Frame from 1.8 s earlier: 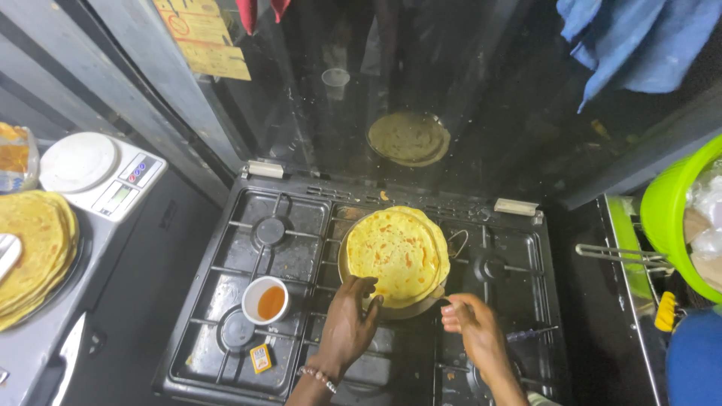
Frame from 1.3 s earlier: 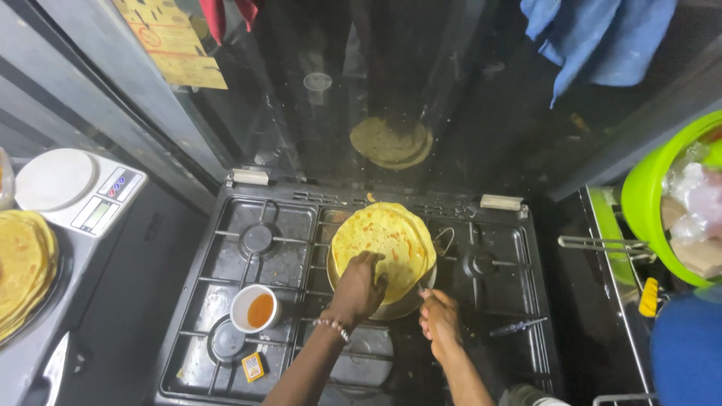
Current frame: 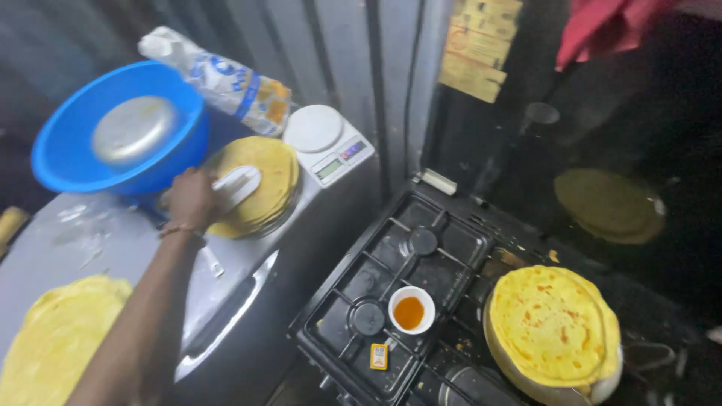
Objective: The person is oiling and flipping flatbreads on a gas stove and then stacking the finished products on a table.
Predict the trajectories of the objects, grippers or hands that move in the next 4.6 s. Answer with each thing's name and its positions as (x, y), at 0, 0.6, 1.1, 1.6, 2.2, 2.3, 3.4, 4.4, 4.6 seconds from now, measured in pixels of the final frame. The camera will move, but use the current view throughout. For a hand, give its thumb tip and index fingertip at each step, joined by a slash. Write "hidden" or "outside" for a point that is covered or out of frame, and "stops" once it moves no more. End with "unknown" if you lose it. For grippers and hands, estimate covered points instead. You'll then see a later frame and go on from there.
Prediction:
bunch of browned flatbreads: (553, 325) (553, 325) (555, 331) (551, 322) (613, 318) (613, 310) (248, 156) (218, 172) (216, 173)
white plastic smoother with handle: (231, 189) (410, 192) (580, 321) (573, 326) (603, 322) (604, 313) (229, 145) (227, 155) (214, 136)
metal spoon: hidden (588, 398) (592, 394) hidden hidden hidden hidden (255, 190) (237, 165)
left hand: (220, 193)/(216, 184) (391, 200)/(389, 193) (559, 315)/(556, 307) (562, 328)/(556, 315) (597, 329)/(588, 320) (600, 326)/(594, 320) (239, 152)/(235, 157) (235, 159)/(240, 155) (225, 136)/(230, 131)

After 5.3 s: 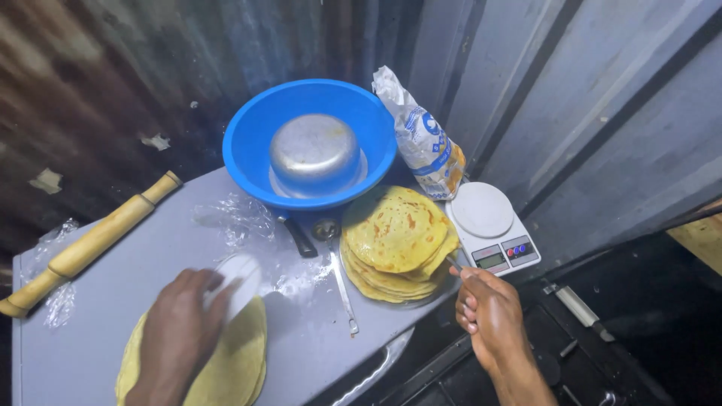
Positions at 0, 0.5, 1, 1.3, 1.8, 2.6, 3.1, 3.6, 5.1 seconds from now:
bunch of browned flatbreads: (397, 230) (396, 230) (400, 229) (406, 220) (392, 245) (400, 240) stops
white plastic smoother with handle: (231, 288) (178, 342) stops
metal spoon: (453, 263) (454, 262) (454, 257) (458, 266) (474, 272) (446, 291) (473, 297) (296, 322) (208, 371)
left hand: (239, 287)/(226, 285) (268, 286)/(262, 270) (424, 272)/(408, 242) (399, 250)/(402, 227) (413, 303)/(409, 260) (360, 254)/(353, 233) (364, 285)/(357, 263) (162, 338)/(152, 314) (395, 299)/(397, 279)
right hand: (463, 275)/(451, 272) (466, 270)/(454, 271) (464, 259)/(452, 262) (467, 271)/(454, 271) (485, 274)/(473, 270) (469, 317)/(455, 316) (485, 323)/(473, 316) (331, 342)/(321, 340) (443, 258)/(456, 263)

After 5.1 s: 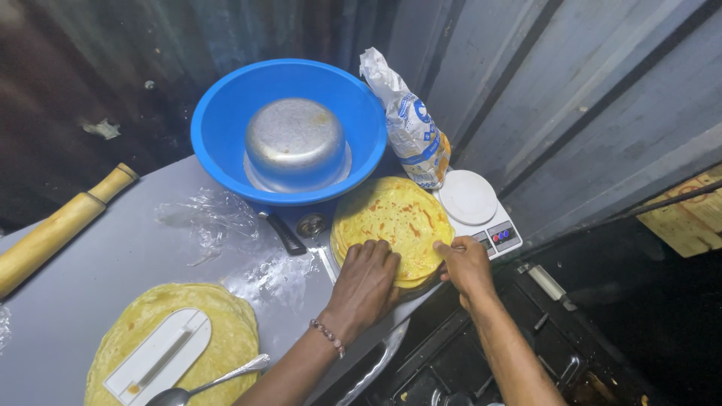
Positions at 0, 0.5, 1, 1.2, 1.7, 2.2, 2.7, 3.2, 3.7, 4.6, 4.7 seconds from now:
bunch of browned flatbreads: (393, 228) (394, 225) (394, 220) (403, 213) (447, 156) (394, 230) (393, 232) (404, 230) stops
white plastic smoother with handle: (160, 358) (160, 358) (160, 358) (160, 358) (160, 358) (160, 358) (160, 358) (169, 350) (145, 350) (30, 369) (16, 380)
metal spoon: (206, 385) (206, 385) (206, 385) (206, 385) (206, 385) (206, 385) (206, 385) (206, 385) (218, 367) (204, 348) (204, 348)
left hand: (392, 288)/(393, 267) (392, 282)/(386, 267) (397, 276)/(391, 263) (414, 264)/(404, 237) (351, 253)/(344, 238) (347, 248)/(338, 235) (348, 264)/(334, 245) (154, 355)/(133, 331) (128, 378)/(111, 360) (20, 397)/outside (18, 404)/outside
right hand: (435, 244)/(445, 248) (430, 238)/(443, 244) (409, 229)/(426, 229) (418, 207)/(433, 202) (456, 175)/(444, 135) (389, 269)/(417, 231) (444, 241)/(457, 222) (321, 332)/(319, 309) (273, 359)/(274, 363) (233, 339)/(251, 304) (226, 341)/(247, 304)

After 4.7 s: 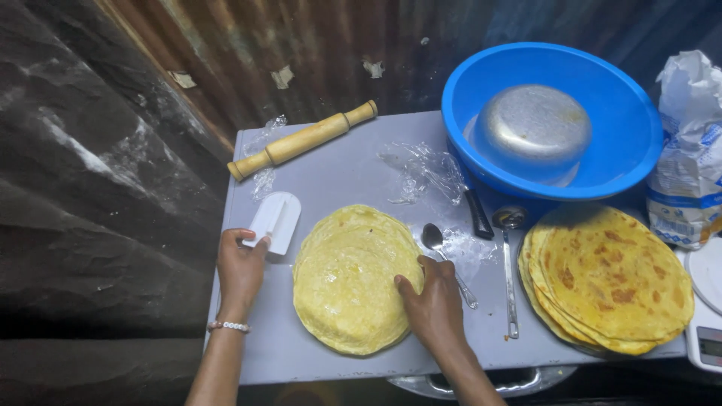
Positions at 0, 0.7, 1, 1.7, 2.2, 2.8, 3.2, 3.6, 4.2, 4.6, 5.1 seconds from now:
bunch of pale flatbreads: (357, 279) (346, 290) (363, 274) (363, 264) (362, 261) (356, 269) (351, 269) (350, 280) (356, 268) stops
left hand: (268, 239)/(257, 237) (318, 268)/(311, 251) (328, 265)/(319, 250) (344, 232)/(342, 220) (338, 238)/(335, 229) (327, 243)/(323, 212) (329, 257)/(318, 222) (312, 261)/(307, 259) (332, 236)/(324, 222) (323, 255)/(328, 226) (330, 236)/(332, 226)
right hand: (401, 276)/(423, 257) (372, 291)/(364, 293) (393, 234)/(388, 229) (382, 229)/(377, 217) (390, 238)/(385, 223) (384, 242)/(382, 231) (386, 267)/(390, 258) (391, 266)/(390, 254) (381, 237)/(389, 222) (391, 271)/(373, 256) (397, 239)/(393, 221)

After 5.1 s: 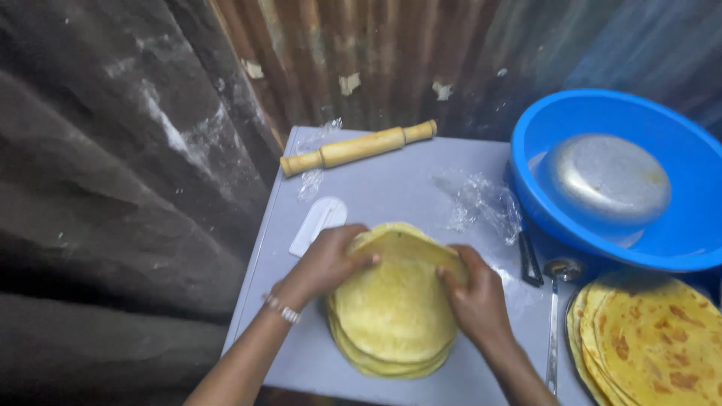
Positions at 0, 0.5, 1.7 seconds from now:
left hand: (378, 254)/(380, 243) (376, 263)/(377, 246) (355, 284)/(387, 274)
right hand: (444, 269)/(442, 249) (432, 276)/(437, 270) (453, 297)/(427, 275)

